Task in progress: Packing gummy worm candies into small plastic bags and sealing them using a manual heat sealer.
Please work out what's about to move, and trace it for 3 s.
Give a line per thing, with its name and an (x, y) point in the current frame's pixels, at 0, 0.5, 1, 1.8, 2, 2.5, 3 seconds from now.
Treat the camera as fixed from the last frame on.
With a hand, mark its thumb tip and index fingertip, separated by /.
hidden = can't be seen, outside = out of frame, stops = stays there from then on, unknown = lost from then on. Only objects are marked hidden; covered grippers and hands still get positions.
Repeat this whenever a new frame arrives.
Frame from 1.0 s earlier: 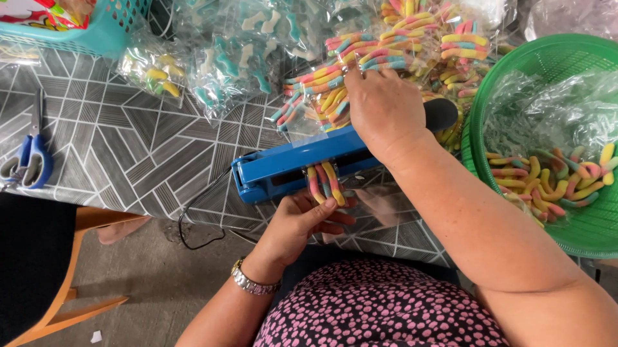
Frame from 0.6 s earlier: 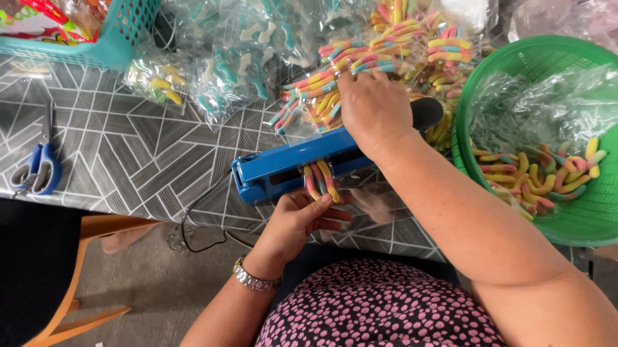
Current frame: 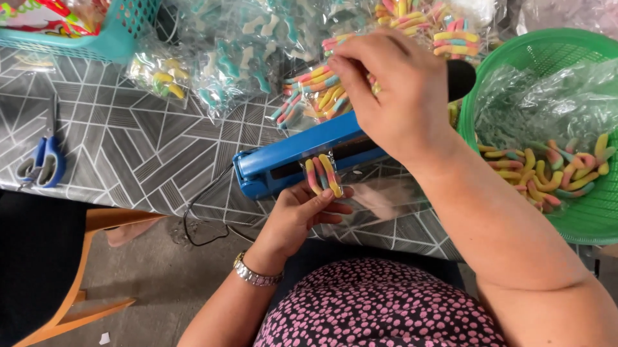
left hand: (331, 191)/(337, 187) (330, 190)/(336, 189) (330, 194)/(333, 197) (328, 192)/(333, 193) (329, 192)/(334, 192) (329, 186)/(336, 180) (323, 181)/(333, 177)
right hand: (337, 72)/(343, 71) (354, 178)/(327, 151) (315, 181)/(306, 168) (315, 177)/(311, 170) (314, 180)/(299, 167) (363, 176)/(352, 162) (345, 156)/(333, 153)

